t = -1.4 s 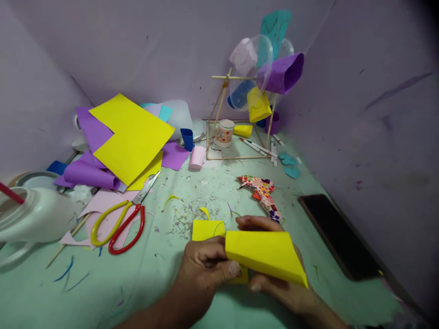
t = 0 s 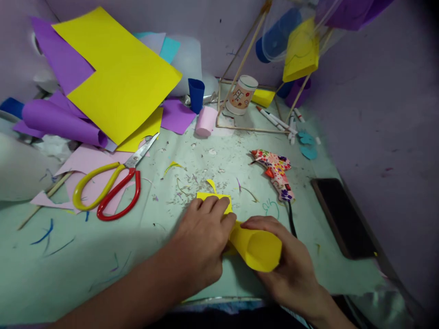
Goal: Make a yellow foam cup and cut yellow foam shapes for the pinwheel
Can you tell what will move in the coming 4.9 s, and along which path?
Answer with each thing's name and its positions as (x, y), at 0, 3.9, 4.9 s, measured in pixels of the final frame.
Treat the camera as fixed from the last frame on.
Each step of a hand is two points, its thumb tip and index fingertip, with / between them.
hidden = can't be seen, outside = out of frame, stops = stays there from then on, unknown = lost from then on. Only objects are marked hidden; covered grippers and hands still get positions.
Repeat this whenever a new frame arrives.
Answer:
rolled yellow foam cup: (255, 247) (275, 228) (269, 239)
right hand: (252, 256)/(250, 230) (278, 222)/(267, 208) (311, 251)/(267, 216)

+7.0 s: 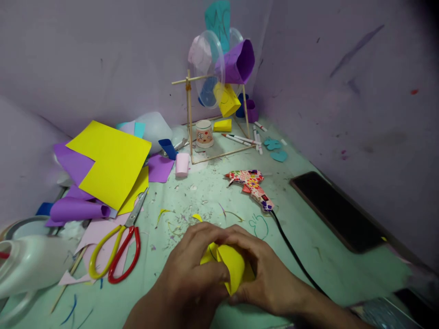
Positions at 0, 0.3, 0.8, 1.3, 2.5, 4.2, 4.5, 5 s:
rolled yellow foam cup: (230, 265) (229, 262) (227, 268) (231, 256) (232, 236) (226, 246) stops
scissors with red and yellow handles: (121, 240) (121, 240) (121, 240) (121, 240) (121, 240) (131, 228) (131, 229) (147, 238)
left hand: (215, 271)/(226, 284) (225, 277)/(226, 285) (230, 278)/(225, 272) (223, 265)/(221, 249) (218, 239)/(216, 228) (130, 242)/(131, 228) (124, 250)/(124, 230) unknown
right hand: (221, 307)/(214, 245) (218, 301)/(211, 245) (221, 290)/(212, 251) (222, 276)/(221, 247) (244, 238)/(235, 235) (228, 231)/(229, 245) stops

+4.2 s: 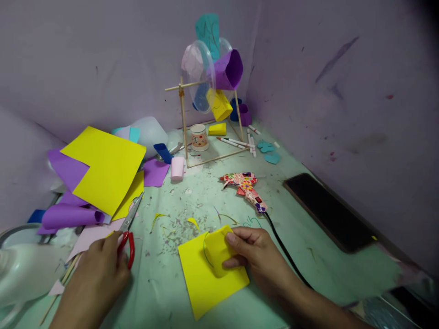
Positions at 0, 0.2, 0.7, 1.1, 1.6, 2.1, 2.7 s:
scissors with red and yellow handles: (125, 234) (125, 235) (141, 244) (157, 252) (181, 265) stops
left hand: (123, 249)/(125, 234) (117, 257)/(118, 236) unknown
right hand: (221, 234)/(222, 249) (222, 234)/(222, 248) (223, 232)/(222, 247) (224, 234)/(222, 248) (225, 240)/(217, 244) stops

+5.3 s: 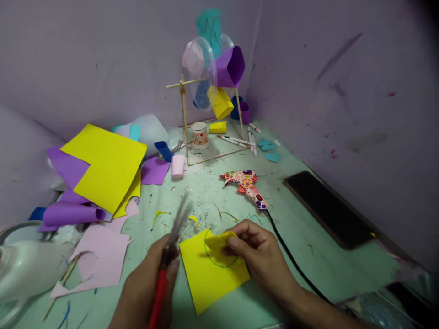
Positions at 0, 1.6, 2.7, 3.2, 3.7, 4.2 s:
scissors with red and yellow handles: (167, 255) hidden (186, 262) (187, 261) (188, 261) (161, 242)
right hand: (224, 238)/(227, 239) (219, 241)/(217, 239) (231, 254)/(213, 248) (228, 250)/(219, 254) (227, 250)/(221, 252) (214, 253)/(217, 242)

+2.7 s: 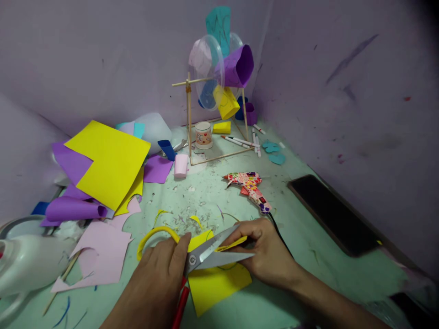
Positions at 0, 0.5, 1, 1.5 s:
scissors with red and yellow handles: (188, 263) (189, 262) (190, 262) (164, 242)
left hand: (169, 265)/(190, 235) (167, 266)/(189, 236) (168, 266)/(190, 239) (186, 244)/(180, 230)
right hand: (233, 256)/(217, 250) (231, 252)/(222, 256) (230, 253)/(224, 255) (217, 255)/(220, 244)

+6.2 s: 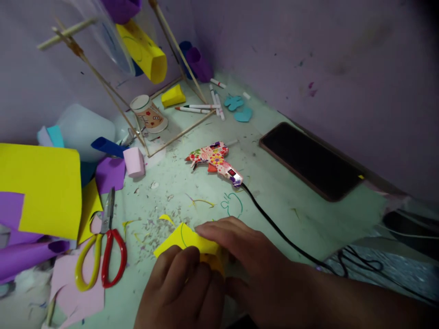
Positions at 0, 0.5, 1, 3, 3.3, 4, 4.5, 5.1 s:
rolled yellow foam cup: (211, 254) (208, 247) (198, 281) hidden (163, 279) (215, 266) (207, 271) (193, 273)
small yellow foam sheet with drawn circle: (182, 241) (182, 241) (182, 241) (186, 270) (197, 252) (173, 246) stops
left hand: (206, 279)/(213, 278) (212, 282)/(221, 277) (168, 293)/(168, 281) unknown
right hand: (215, 284)/(195, 233) (215, 292)/(185, 259) (223, 276)/(181, 264) (234, 267)/(215, 266) (231, 261)/(214, 269) (207, 326)/(175, 274) (206, 289)/(173, 263) (213, 286)/(176, 267)

